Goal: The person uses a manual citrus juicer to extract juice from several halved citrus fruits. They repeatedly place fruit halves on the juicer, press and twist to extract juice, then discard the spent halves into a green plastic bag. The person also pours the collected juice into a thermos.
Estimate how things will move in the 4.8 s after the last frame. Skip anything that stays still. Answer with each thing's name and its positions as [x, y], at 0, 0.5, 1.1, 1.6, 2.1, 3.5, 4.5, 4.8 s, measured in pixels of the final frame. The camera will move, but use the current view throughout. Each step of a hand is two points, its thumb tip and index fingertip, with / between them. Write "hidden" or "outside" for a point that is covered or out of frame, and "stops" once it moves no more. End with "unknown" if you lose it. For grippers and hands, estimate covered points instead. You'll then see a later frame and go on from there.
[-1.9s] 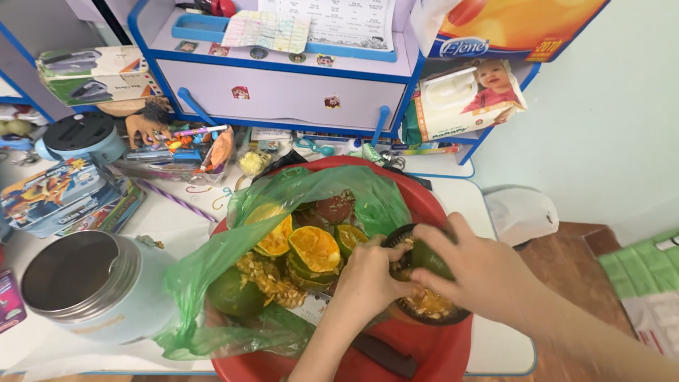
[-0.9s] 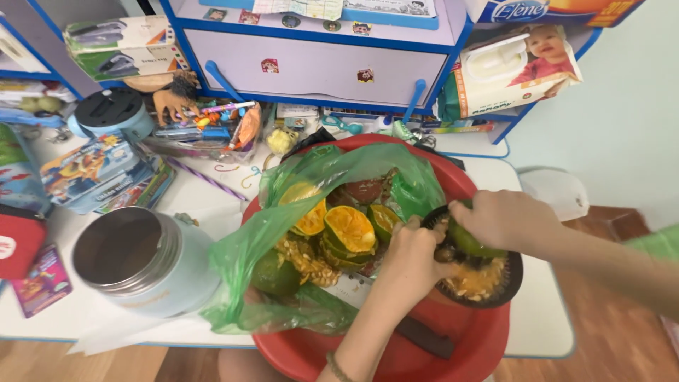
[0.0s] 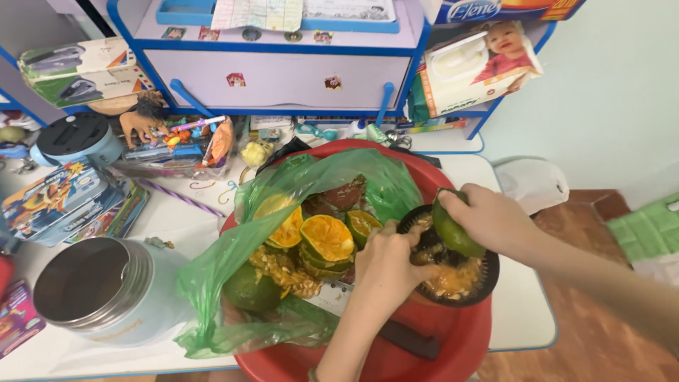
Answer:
green citrus half: [455, 225] [515, 231] [457, 242] [448, 242] [453, 252] [473, 223] [354, 219] [351, 195]
left hand: [435, 275]/[419, 233] [438, 279]/[419, 233] [440, 276]/[422, 231] [439, 278]/[421, 226] [438, 278]/[423, 236] [442, 276]/[426, 238] [321, 234]/[320, 223] [326, 242]/[326, 227]
right hand: [446, 195]/[461, 212] [528, 201]/[490, 202] [448, 276]/[452, 211] [427, 209]/[454, 215] [446, 274]/[446, 223] [472, 185]/[468, 201] [360, 223]/[355, 203] [363, 210]/[369, 198]

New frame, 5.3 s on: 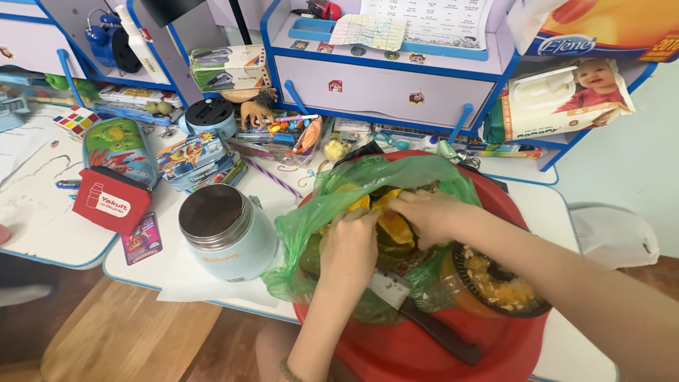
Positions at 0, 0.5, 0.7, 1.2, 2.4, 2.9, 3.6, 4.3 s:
green citrus half: [388, 198] [402, 199] stops
green citrus half: [397, 228] [418, 222] [426, 227] [531, 247] [519, 270] [500, 250] [502, 242] [495, 239]
left hand: [372, 227]/[377, 215] [387, 225]/[384, 220] [389, 228]/[391, 211] [494, 277]/[484, 233] [470, 266]/[470, 231] [472, 271]/[475, 236] [484, 278]/[477, 242] [476, 272]/[474, 247]
right hand: [426, 249]/[396, 207] [414, 248]/[415, 218] [419, 257]/[408, 213] [525, 267]/[553, 230] [542, 311]/[524, 251] [499, 288]/[527, 249] [529, 291]/[491, 219] [476, 233]/[534, 241]

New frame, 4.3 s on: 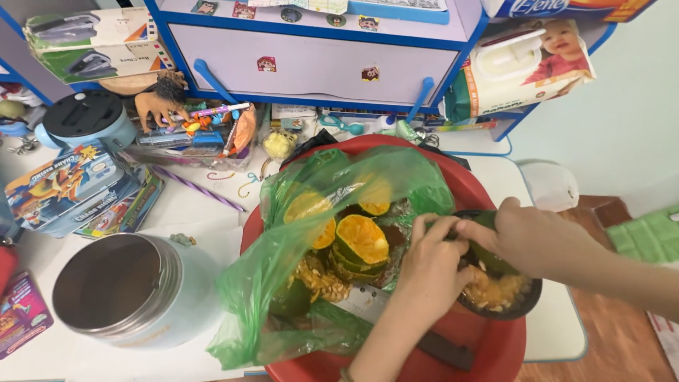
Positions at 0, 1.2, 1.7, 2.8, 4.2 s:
green citrus half: [491, 244] [487, 247] [497, 239] [483, 245] [505, 244]
left hand: [470, 279]/[465, 250] [467, 274]/[462, 251] [480, 286]/[468, 243] stops
right hand: [462, 230]/[517, 229] [478, 252]/[511, 229] [498, 255]/[495, 212] [481, 258]/[496, 225] [490, 256]/[487, 214]

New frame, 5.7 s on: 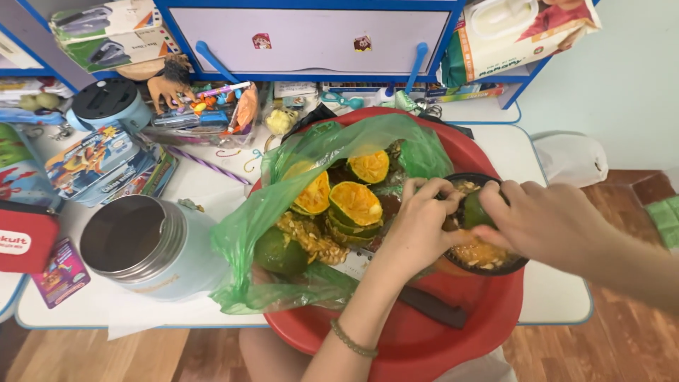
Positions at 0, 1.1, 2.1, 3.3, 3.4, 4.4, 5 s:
green citrus half: [481, 213] [568, 190] hidden hidden hidden hidden hidden
green citrus half: hidden hidden hidden [390, 174] [387, 177] [517, 166] [508, 201]
left hand: [463, 240]/[459, 206] [413, 204]/[402, 182] [307, 193]/[307, 162] [376, 227]/[363, 203] [371, 217]/[358, 204] [422, 188]/[359, 139] [411, 225]/[385, 202]
right hand: [476, 230]/[495, 194] [556, 186]/[529, 182] [319, 152]/[312, 139] [373, 188]/[378, 143] [370, 188]/[380, 136] [507, 193]/[490, 149] [523, 237]/[489, 171]

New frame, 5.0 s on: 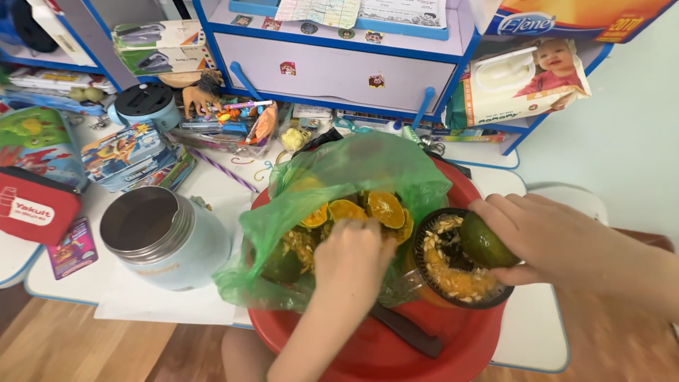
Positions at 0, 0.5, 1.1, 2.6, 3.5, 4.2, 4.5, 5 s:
green citrus half: [489, 240] [486, 249] [485, 262] [469, 256] [482, 254] [470, 249] [466, 251] [478, 250]
left hand: [396, 249]/[376, 225] [446, 269]/[443, 232] [434, 255]/[440, 223] [435, 262]/[437, 232] [444, 273]/[437, 241] [444, 274]/[437, 236] [443, 271]/[437, 239] [448, 277]/[440, 237]
right hand: [500, 276]/[475, 209] [516, 282]/[481, 227] [502, 287]/[485, 234] [486, 285]/[455, 218] [484, 252]/[484, 228] [484, 289]/[470, 218] [462, 276]/[490, 230] [492, 279]/[478, 204]

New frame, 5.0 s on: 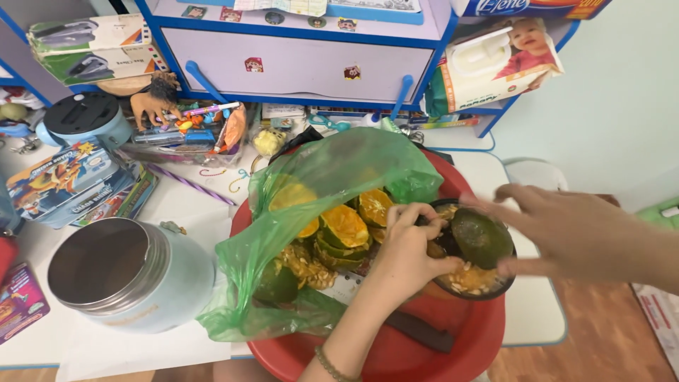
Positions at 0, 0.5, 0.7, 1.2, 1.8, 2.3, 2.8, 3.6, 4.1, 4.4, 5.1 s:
green citrus half: [481, 236] [457, 234] [450, 223] [514, 215] [511, 220] [463, 237] [472, 224] [459, 227] [473, 241] [446, 231] [460, 232]
left hand: [457, 268]/[442, 228] [447, 258]/[443, 231] [452, 262]/[443, 237] [459, 265]/[446, 225] [458, 266]/[447, 226] [458, 267]/[445, 236] [459, 270]/[446, 229] [460, 270]/[441, 244] [458, 269]/[445, 229] [456, 267]/[451, 231] [459, 263]/[444, 230]
right hand: [499, 263]/[474, 190] [457, 267]/[468, 214] [442, 243]/[465, 208] [522, 182]/[497, 195] [503, 233]/[495, 205] [459, 264]/[476, 219] [457, 222]/[482, 209] [452, 245]/[482, 209] [489, 280]/[465, 208] [441, 250]/[476, 219] [457, 253]/[482, 217]

